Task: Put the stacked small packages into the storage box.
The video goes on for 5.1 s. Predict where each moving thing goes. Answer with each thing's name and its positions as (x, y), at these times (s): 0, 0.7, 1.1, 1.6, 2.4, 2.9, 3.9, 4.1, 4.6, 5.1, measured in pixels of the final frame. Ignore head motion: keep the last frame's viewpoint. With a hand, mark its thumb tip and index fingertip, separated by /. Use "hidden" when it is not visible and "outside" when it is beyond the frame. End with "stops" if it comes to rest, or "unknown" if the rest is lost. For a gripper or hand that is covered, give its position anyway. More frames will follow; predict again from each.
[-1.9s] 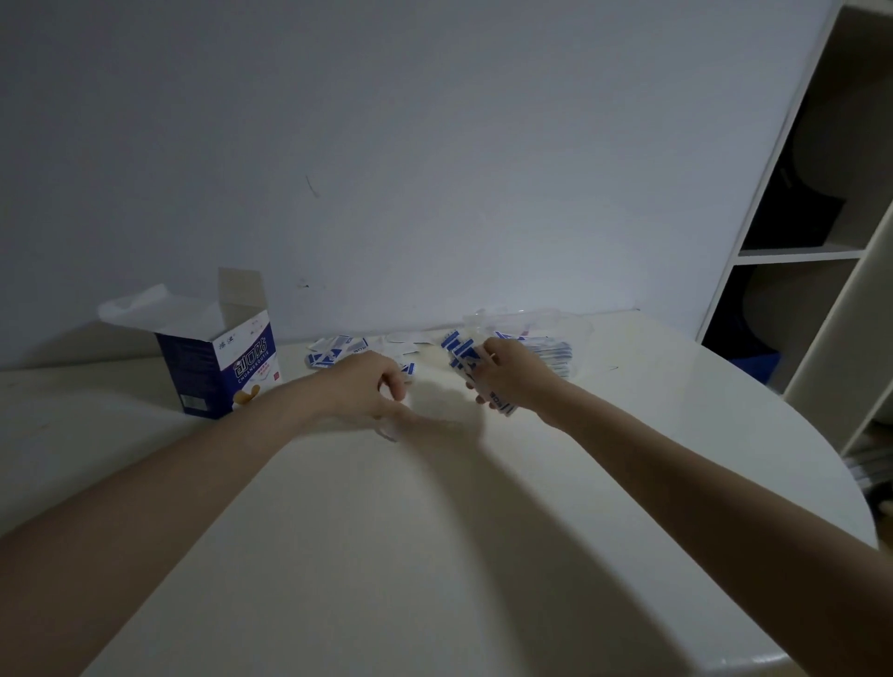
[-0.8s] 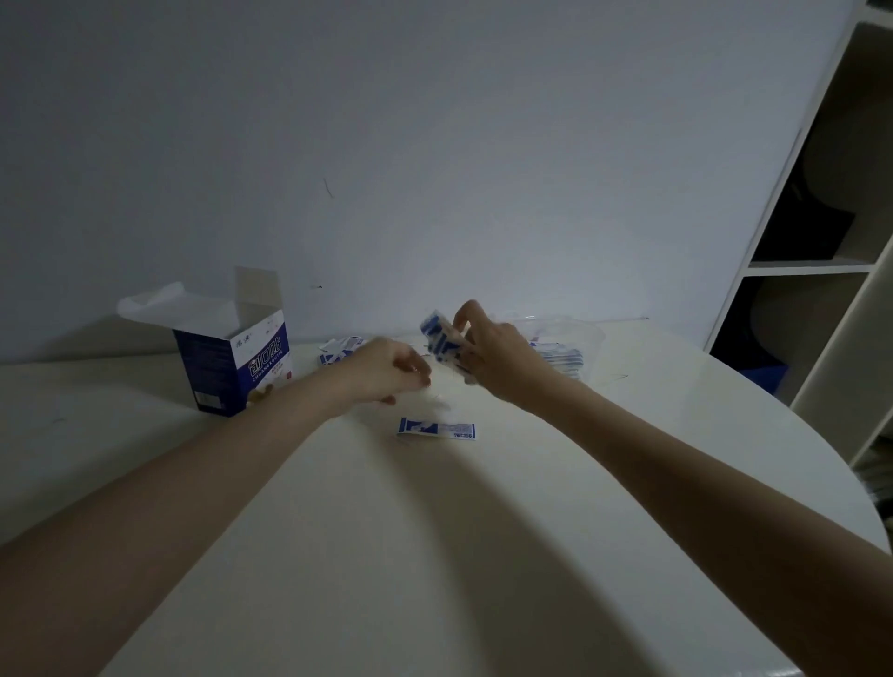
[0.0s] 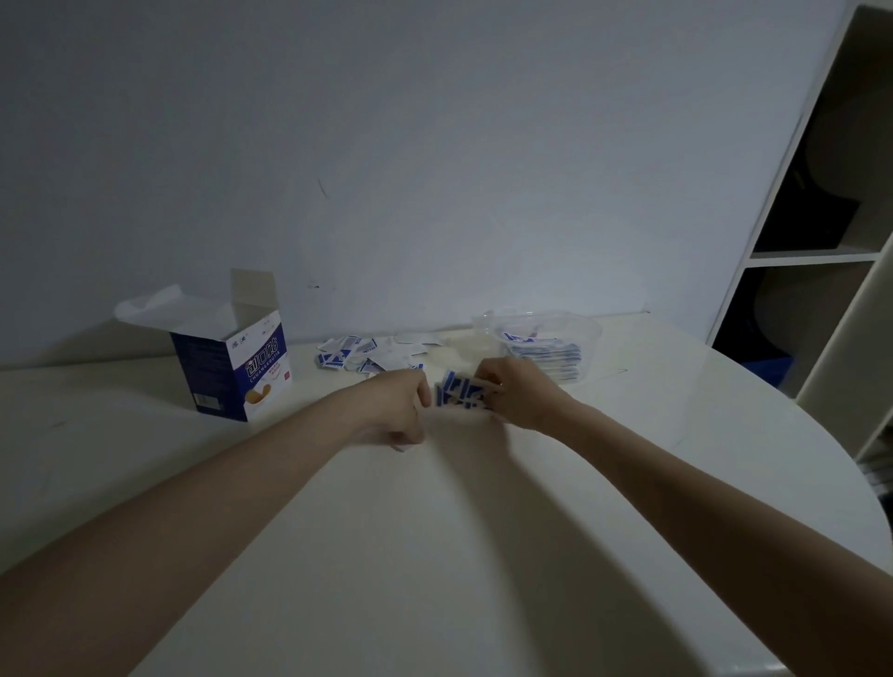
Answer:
bunch of blue-and-white bandage packets: (467, 392) (495, 390) (502, 385) (511, 386) (475, 411) (458, 409) (477, 409) (473, 407) (498, 312) (540, 342)
left hand: (416, 435)/(427, 405) (421, 435)/(423, 436) (429, 395)/(433, 390) (453, 416)/(468, 406) (434, 433)/(430, 420) (436, 405)/(441, 395) (454, 412)/(457, 408) (435, 404)/(447, 403) (462, 314)/(465, 307) (509, 325)/(513, 330)
right hand: (492, 389)/(477, 385) (511, 386)/(498, 388) (517, 382)/(502, 383) (526, 386)/(511, 386) (484, 410)/(494, 416) (465, 403)/(462, 394) (505, 413)/(502, 409) (511, 401)/(500, 407) (529, 295)/(522, 294) (564, 329)/(554, 329)

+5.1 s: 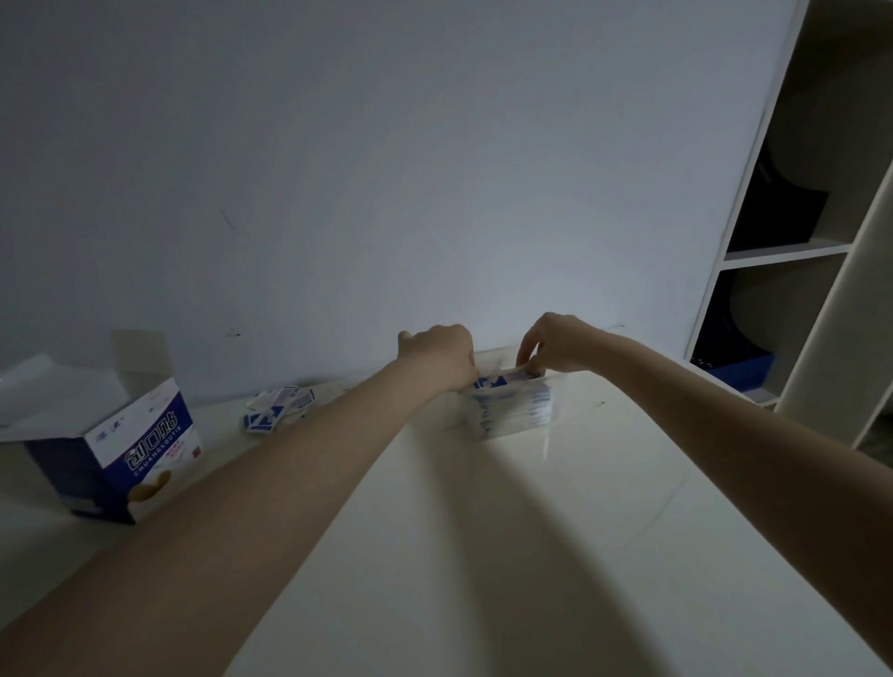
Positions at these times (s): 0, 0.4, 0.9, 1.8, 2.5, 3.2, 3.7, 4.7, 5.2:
bunch of blue-and-white bandage packets: hidden hidden hidden hidden (406, 406) (390, 405) (361, 424) (406, 430) (419, 433)
left hand: (463, 366)/(469, 370) (452, 366)/(459, 372) (430, 313)/(439, 325) (301, 490)/(319, 471) (355, 490)/(346, 464) (332, 463)/(329, 460) (342, 425)/(348, 419) (295, 451)/(307, 442) (359, 424)/(379, 421)
right hand: (526, 366)/(517, 365) (535, 371)/(536, 368) (493, 305)/(480, 317) (384, 451)/(377, 453) (434, 422)/(430, 401) (371, 431)/(365, 425) (366, 418)/(368, 353) (420, 426)/(431, 442) (436, 424)/(424, 409)

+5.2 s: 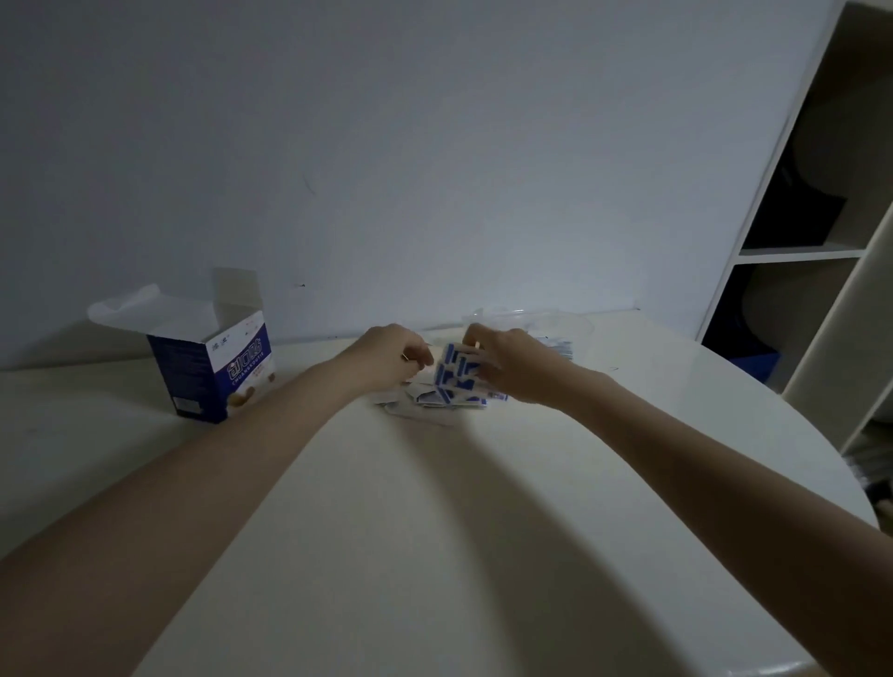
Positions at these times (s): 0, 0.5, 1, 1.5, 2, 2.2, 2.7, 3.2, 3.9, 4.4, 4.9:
bunch of blue-and-white bandage packets: (466, 370) (494, 395) (531, 383) (497, 338) (507, 410) (512, 413) (524, 416) (540, 297) (536, 317) (554, 323) (544, 325)
left hand: (414, 361)/(429, 362) (450, 405)/(455, 393) (466, 384)/(464, 387) (473, 315)/(475, 314) (470, 424)/(471, 408) (484, 420)/(484, 407) (482, 413)/(484, 419) (489, 301)/(492, 302) (505, 306)/(499, 305) (560, 321)/(515, 346) (513, 314)/(520, 300)
right hand: (482, 362)/(470, 351) (505, 402)/(506, 394) (519, 385)/(522, 392) (483, 334)/(476, 338) (517, 415)/(523, 405) (546, 416)/(543, 417) (547, 406)/(543, 423) (558, 300)/(552, 295) (551, 318)/(548, 313) (565, 320)/(558, 316) (561, 320)/(561, 321)

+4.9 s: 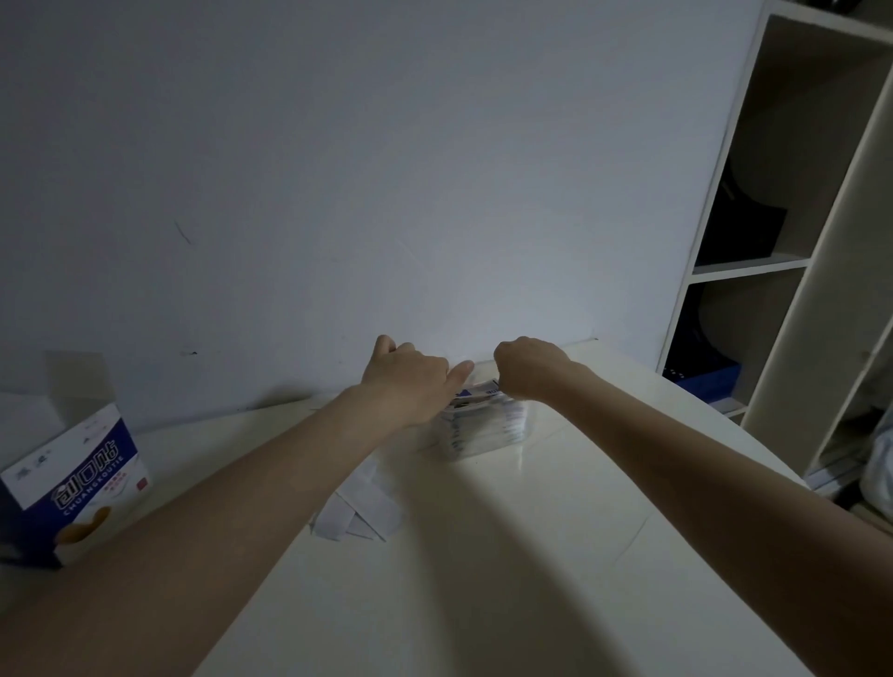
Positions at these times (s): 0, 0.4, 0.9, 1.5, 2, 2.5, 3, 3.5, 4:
bunch of blue-and-white bandage packets: (477, 392) (467, 391) (462, 396) (455, 404) stops
bunch of blue-and-white bandage packets: hidden hidden hidden (386, 472) (365, 415) (352, 436) (414, 454) (425, 473) (396, 495)
left hand: (446, 372)/(456, 351) (424, 363)/(452, 339) (381, 358)/(385, 367) (336, 493)/(319, 502) (321, 447)/(317, 449) (328, 468)/(328, 475) (330, 464)/(373, 432) (342, 482)/(350, 461) (352, 530)/(339, 487)
right hand: (505, 372)/(506, 371) (513, 367)/(513, 371) (411, 397)/(409, 409) (395, 473)/(388, 498) (370, 433)/(370, 432) (358, 463)/(365, 443) (416, 439)/(434, 449) (412, 488)/(423, 507) (417, 523)/(404, 480)

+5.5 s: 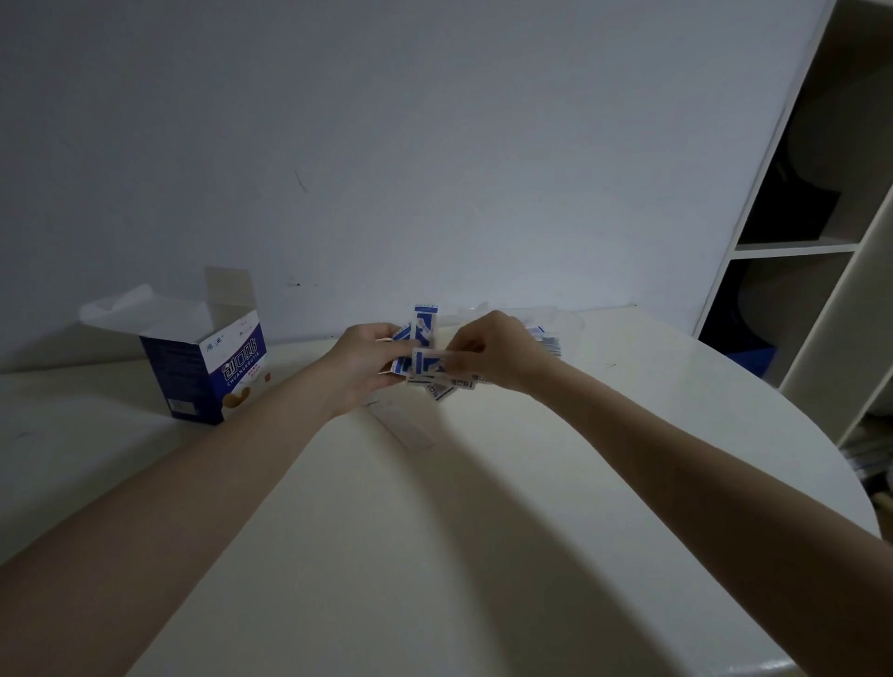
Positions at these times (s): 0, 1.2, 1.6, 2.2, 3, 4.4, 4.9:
bunch of blue-and-white bandage packets: (427, 356) (464, 397) (476, 402) (514, 297) (528, 331) (516, 328) (516, 328)
left hand: (418, 347)/(420, 343) (446, 401)/(445, 398) (442, 392)/(444, 397) (477, 280)/(476, 278) (523, 332)/(523, 337) (362, 378)/(360, 351) (351, 355)/(354, 332)
right hand: (444, 360)/(445, 364) (486, 406)/(492, 404) (501, 398)/(502, 409) (535, 291)/(539, 285) (552, 310)/(547, 313) (406, 344)/(407, 347) (434, 360)/(429, 348)

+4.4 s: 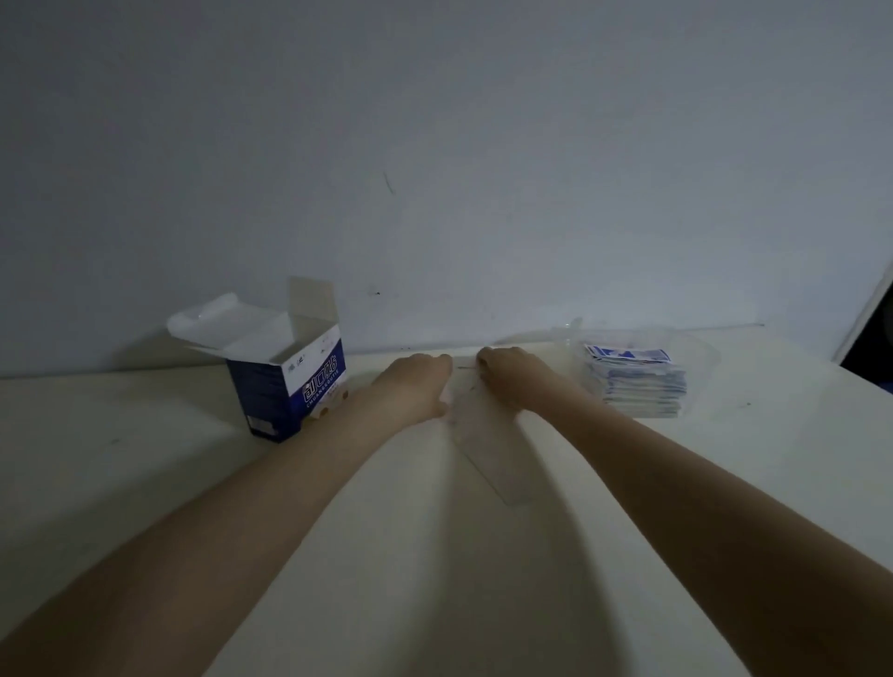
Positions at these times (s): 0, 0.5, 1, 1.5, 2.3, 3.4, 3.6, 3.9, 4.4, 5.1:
bunch of blue-and-white bandage packets: hidden (507, 385) (483, 353) (498, 389) (530, 417) (562, 393) (544, 401) (527, 393) (553, 423) (558, 405)
single blue-and-white bandage packet: (491, 468) (491, 468) (491, 468) (491, 468) hidden (516, 456) (517, 474) (517, 474) (517, 474) hidden
left hand: (445, 402)/(442, 369) (434, 377)/(438, 350) (473, 371)/(472, 369) (473, 377)/(474, 377) (497, 462)/(499, 430) (467, 403)/(477, 398) (465, 403)/(465, 380) (490, 398)/(497, 396) (511, 436)/(538, 407) (529, 422)/(542, 409)
right hand: (492, 364)/(491, 365) (528, 388)/(520, 371) (486, 366)/(492, 367) (485, 366)/(487, 357) (530, 411)/(536, 403) (552, 384)/(554, 395) (534, 396)/(541, 414) (516, 387)/(521, 401) (572, 415)/(556, 399) (575, 412)/(573, 396)

